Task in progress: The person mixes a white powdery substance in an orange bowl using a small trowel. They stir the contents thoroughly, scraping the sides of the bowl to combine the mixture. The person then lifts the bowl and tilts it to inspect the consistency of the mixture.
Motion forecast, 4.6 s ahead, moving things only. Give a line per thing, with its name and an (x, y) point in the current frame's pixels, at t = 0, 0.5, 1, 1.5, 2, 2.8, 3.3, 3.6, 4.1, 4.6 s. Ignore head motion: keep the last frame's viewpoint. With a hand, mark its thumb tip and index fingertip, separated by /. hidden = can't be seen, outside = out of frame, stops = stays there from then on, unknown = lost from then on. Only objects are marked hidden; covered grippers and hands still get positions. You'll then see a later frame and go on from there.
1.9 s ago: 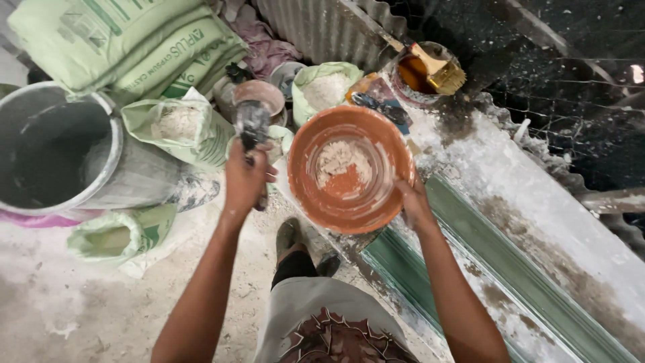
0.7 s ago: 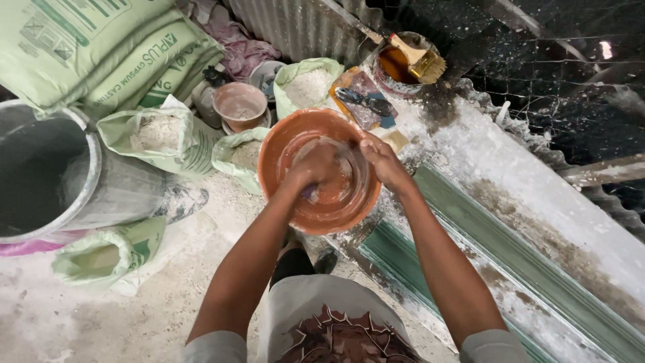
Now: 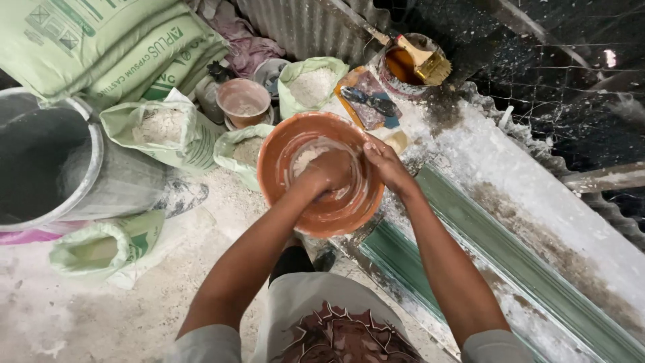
orange plastic bowl: (321, 174) (318, 182) (316, 183) (315, 183) (337, 182) (328, 188) (325, 186) (324, 184) (320, 188) (317, 191)
small trowel with purple handle: (335, 169) (327, 168) (338, 183) (339, 187) (328, 175) (335, 172) (339, 196) (342, 191) (330, 192) (328, 194)
left hand: (341, 171)/(342, 170) (333, 173)/(340, 171) (332, 173)/(331, 171) (343, 179)/(340, 181) (332, 173)/(331, 163) (338, 173)/(340, 163) (355, 192)/(360, 185) (349, 187)/(346, 186) (341, 203)/(353, 191) (343, 206)/(346, 200)
right hand: (363, 145)/(361, 135) (360, 146)/(356, 135) (356, 143)/(352, 133) (353, 142)/(349, 132) (388, 154)/(379, 142) (371, 152)/(364, 141) (371, 146)/(364, 144) (372, 144)/(358, 140) (366, 142)/(354, 145) (384, 179)/(366, 171)

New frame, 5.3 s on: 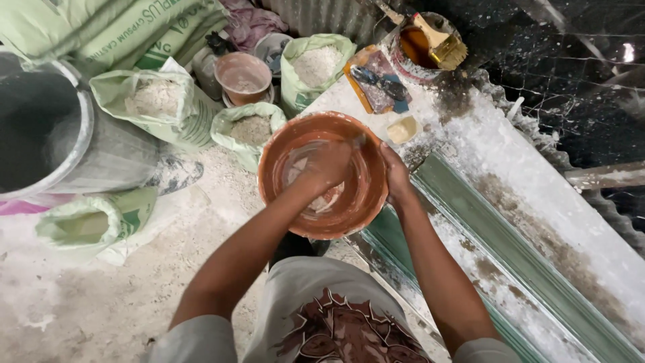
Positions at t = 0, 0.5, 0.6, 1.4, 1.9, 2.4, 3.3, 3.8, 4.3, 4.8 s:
orange plastic bowl: (324, 175) (325, 173) (324, 174) (322, 174) (318, 179) (325, 181) (329, 144) (322, 135) (314, 130) (321, 130)
small trowel with purple handle: (338, 157) (341, 184) (334, 174) (343, 182) (327, 160) (345, 199) (304, 164) (280, 140) (271, 103) (289, 144)
left hand: (360, 172)/(357, 170) (352, 174)/(360, 170) (356, 182)/(365, 178) (355, 174)/(363, 171) (340, 152)/(336, 151) (354, 201)/(369, 191) (304, 172)/(300, 174) (305, 128)/(308, 115) (296, 105)/(301, 96) (299, 141)/(297, 146)
right hand: (384, 145)/(367, 139) (387, 144)/(370, 139) (384, 144)/(370, 139) (384, 146)/(375, 144) (380, 165)/(373, 153) (370, 154)/(372, 141) (343, 89)/(342, 85) (328, 80)/(328, 79) (315, 76)/(316, 81) (349, 80)/(347, 83)

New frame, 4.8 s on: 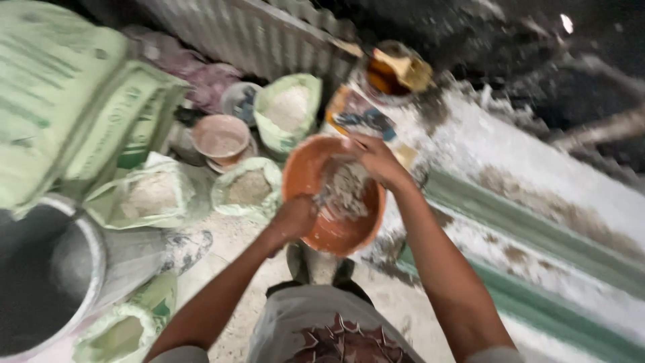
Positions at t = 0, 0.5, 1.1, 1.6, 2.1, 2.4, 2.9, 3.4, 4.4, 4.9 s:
orange plastic bowl: (334, 194) (338, 176) (336, 203) (342, 195) (358, 206) (356, 198) (341, 191) (360, 207) (353, 211) (343, 211)
small trowel with purple handle: (305, 211) (288, 212) (269, 229) (282, 226) (292, 210) (304, 192) (346, 209) (348, 220) (382, 198) (377, 223)
left hand: (314, 207)/(312, 209) (296, 202)/(290, 190) (286, 210)/(281, 193) (289, 216)/(280, 211) (304, 194)/(295, 177) (317, 186)/(301, 170) (352, 206)/(351, 197) (358, 211)/(354, 215) (373, 181)/(377, 183) (376, 186)/(373, 179)
right hand: (346, 142)/(343, 142) (377, 150)/(378, 148) (346, 158)/(345, 132) (361, 140)/(358, 136) (366, 163)/(362, 125) (365, 147)/(360, 142) (383, 158)/(382, 143) (368, 163)/(350, 151) (365, 169)/(343, 159) (353, 171)/(334, 156)

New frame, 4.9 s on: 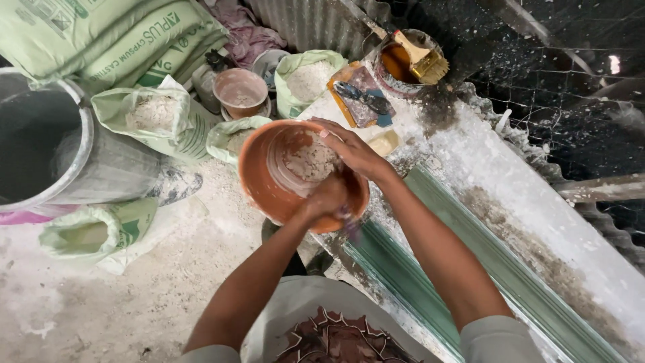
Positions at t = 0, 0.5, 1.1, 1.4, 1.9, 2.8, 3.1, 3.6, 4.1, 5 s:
orange plastic bowl: (303, 175) (297, 178) (294, 179) (290, 178) (287, 175) (280, 163) (276, 165) (278, 168) stops
small trowel with purple handle: (341, 207) (330, 198) (333, 200) (328, 173) (313, 199) (304, 196) (298, 198) (312, 195) (291, 202) (292, 201)
left hand: (352, 170)/(353, 164) (335, 163)/(340, 157) (337, 157)/(338, 150) (333, 157)/(333, 147) (328, 173)/(325, 164) (328, 170)/(324, 157) (325, 168)/(319, 160) (321, 169)/(309, 163) (306, 183)/(304, 181) (320, 180)/(315, 181)
right hand: (323, 136)/(315, 120) (312, 133)/(302, 120) (298, 135)/(289, 124) (295, 134)/(286, 123) (287, 131)/(276, 123) (275, 122)/(266, 114) (271, 120)/(262, 111) (263, 123)/(258, 115) (270, 121)/(266, 114) (273, 121)/(271, 116)

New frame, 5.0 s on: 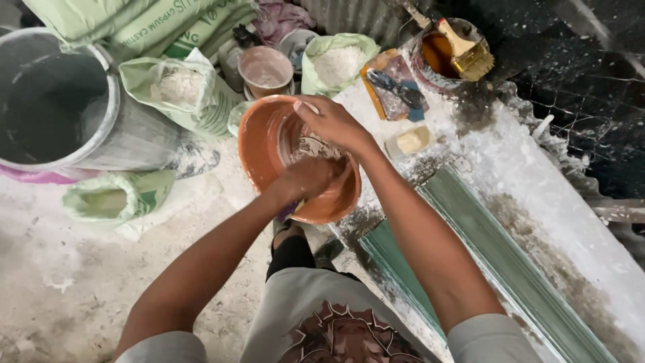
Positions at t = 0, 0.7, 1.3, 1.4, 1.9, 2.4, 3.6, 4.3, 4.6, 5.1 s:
orange plastic bowl: (299, 158) (334, 175) (327, 153) (322, 153) (337, 174) (322, 173) (318, 166) stops
small trowel with purple handle: (307, 192) (314, 175) (320, 173) (326, 177) (325, 191) (353, 178) (359, 176) (333, 197) (357, 185) (340, 180)
left hand: (339, 173)/(332, 174) (322, 167)/(319, 164) (330, 168)/(327, 166) (331, 181)/(331, 178) (333, 195)/(333, 187) (352, 143)/(357, 143) (357, 144)/(361, 139) (341, 176)/(341, 172) (355, 135)/(364, 130) (356, 147)/(357, 134)
right hand: (297, 108)/(295, 102) (358, 129)/(370, 98) (377, 144)/(380, 137) (372, 144)/(387, 124) (350, 129)/(329, 110) (344, 131)/(332, 118) (338, 121)/(326, 112) (334, 118)/(326, 105) (330, 119)/(323, 105) (333, 120)/(323, 110)

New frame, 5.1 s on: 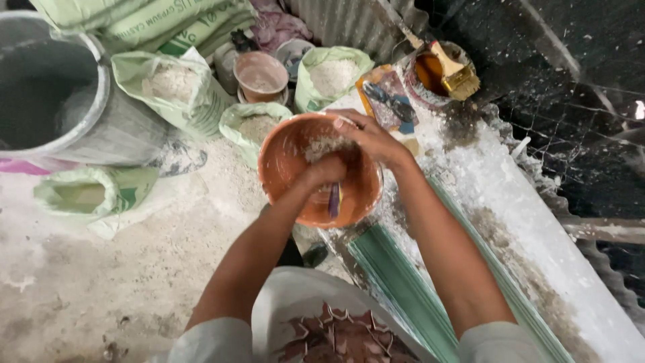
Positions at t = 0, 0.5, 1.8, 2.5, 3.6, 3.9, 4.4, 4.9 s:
orange plastic bowl: (321, 169) (320, 175) (323, 168) (316, 175) (313, 174) (307, 167) (298, 151) (308, 138)
small trowel with purple handle: (335, 186) (346, 160) (332, 185) (319, 173) (312, 196) (309, 184) (296, 187) (297, 193)
left hand: (353, 153)/(354, 141) (347, 140)/(350, 135) (344, 158)/(349, 148) (338, 160)/(338, 149) (337, 177)/(331, 167) (317, 181)/(317, 175) (320, 177)/(314, 179) (315, 183)/(312, 182)
right hand: (337, 125)/(327, 115) (338, 131)/(326, 121) (343, 122)/(332, 113) (314, 133)/(304, 123) (310, 129)/(303, 119) (308, 118)/(303, 109) (301, 99)/(302, 94) (329, 88)/(332, 87)

